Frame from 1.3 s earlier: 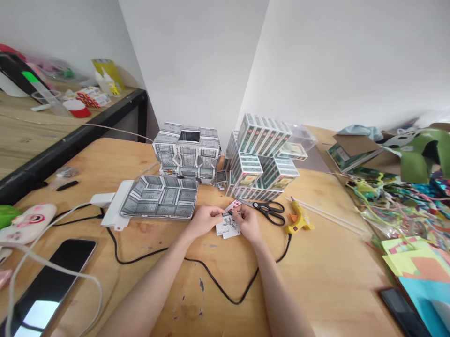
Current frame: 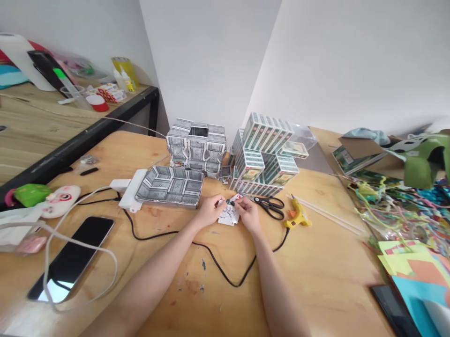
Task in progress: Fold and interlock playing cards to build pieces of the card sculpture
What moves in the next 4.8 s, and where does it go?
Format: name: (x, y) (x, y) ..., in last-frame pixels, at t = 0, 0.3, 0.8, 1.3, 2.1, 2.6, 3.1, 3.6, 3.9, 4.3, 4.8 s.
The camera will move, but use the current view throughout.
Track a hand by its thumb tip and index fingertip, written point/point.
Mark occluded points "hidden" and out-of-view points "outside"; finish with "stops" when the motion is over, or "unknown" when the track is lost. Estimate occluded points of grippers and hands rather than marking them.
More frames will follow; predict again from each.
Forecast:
left hand: (227, 203)/(225, 208) (227, 204)/(222, 211) (225, 199)/(221, 208) (228, 205)/(227, 201) (226, 204)/(227, 204) (225, 203)/(227, 205) (224, 207)/(229, 207) (229, 204)/(230, 204) (224, 199)/(225, 197) (227, 203)/(229, 203) (229, 204)/(230, 202)

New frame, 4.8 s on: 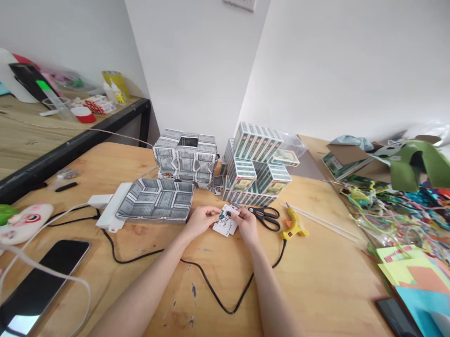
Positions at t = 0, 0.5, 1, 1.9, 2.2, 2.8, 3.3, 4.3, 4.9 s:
left hand: (222, 217)/(224, 214) (221, 213)/(220, 215) (221, 211)/(219, 214) (221, 213)/(219, 216) (221, 212)/(218, 218) (217, 210)/(214, 216) (220, 213)/(212, 223) (222, 219)/(219, 227) (223, 222)/(220, 228)

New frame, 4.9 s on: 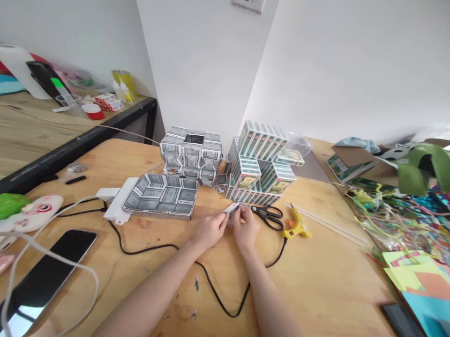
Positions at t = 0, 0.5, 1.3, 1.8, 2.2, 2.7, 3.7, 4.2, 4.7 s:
left hand: (226, 219)/(223, 225) (223, 214)/(220, 221) (220, 211)/(215, 222) (220, 210)/(213, 222) (219, 209)/(213, 219) (224, 214)/(220, 223) (224, 215)/(222, 223) (218, 210)/(216, 219) (222, 213)/(218, 224)
right hand: (239, 211)/(237, 208) (236, 210)/(231, 208) (233, 213)/(228, 210) (234, 212)/(229, 213) (231, 213)/(226, 212) (234, 214)/(231, 214) (234, 212)/(231, 216) (232, 214)/(229, 207) (233, 213)/(231, 215)

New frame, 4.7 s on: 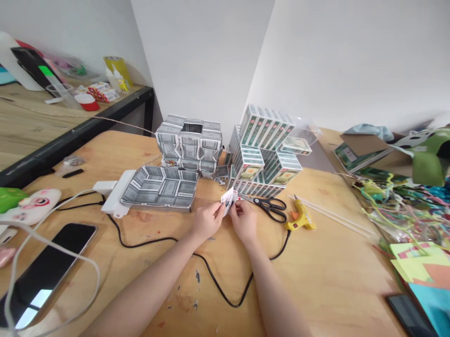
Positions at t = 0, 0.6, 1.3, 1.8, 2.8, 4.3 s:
left hand: (223, 206)/(219, 217) (224, 205)/(219, 215) (226, 208)/(222, 218) (227, 203)/(220, 214) (222, 200)/(224, 206) (223, 198)/(223, 198)
right hand: (234, 205)/(232, 207) (236, 206)/(232, 198) (237, 203)/(235, 206) (240, 198)/(226, 199) (229, 203)/(223, 210) (226, 207)/(223, 212)

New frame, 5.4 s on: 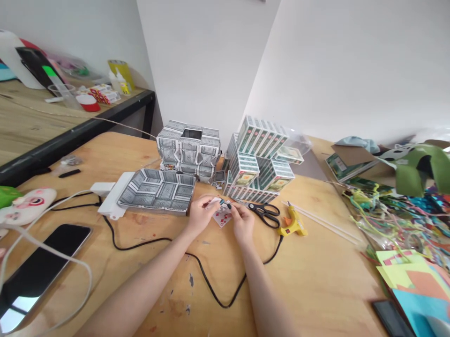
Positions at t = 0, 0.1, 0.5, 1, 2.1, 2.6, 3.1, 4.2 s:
left hand: (220, 203)/(221, 203) (221, 206)/(223, 205) (222, 208)/(226, 205) (217, 210)/(224, 205) (217, 212)/(224, 198) (221, 206)/(221, 198) (216, 204)/(218, 195) (217, 205)/(218, 194)

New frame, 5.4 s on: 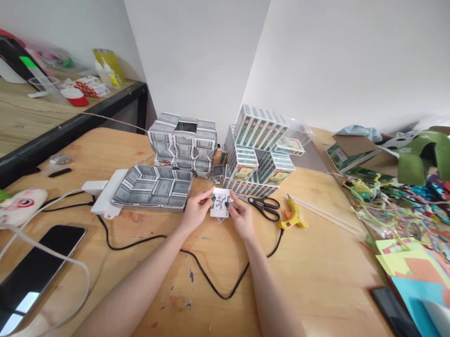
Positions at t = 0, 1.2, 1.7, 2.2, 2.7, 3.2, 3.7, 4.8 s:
interlocked playing cards (joker and red-suit card): (220, 203) (221, 206) (220, 205) (219, 207) (222, 210) (223, 211) (222, 212) (218, 208)
left hand: (214, 200)/(214, 187) (215, 200)/(219, 192) (215, 200)/(217, 190) (213, 200)/(216, 193) (216, 202)/(221, 198) (215, 203)/(219, 203) (213, 204)/(218, 206) (218, 199)/(220, 201)
right hand: (228, 205)/(229, 191) (229, 202)/(226, 196) (228, 203)/(224, 196) (228, 203)/(224, 197) (229, 204)/(228, 202) (228, 205)/(227, 202) (228, 206)/(228, 204) (222, 203)/(220, 204)

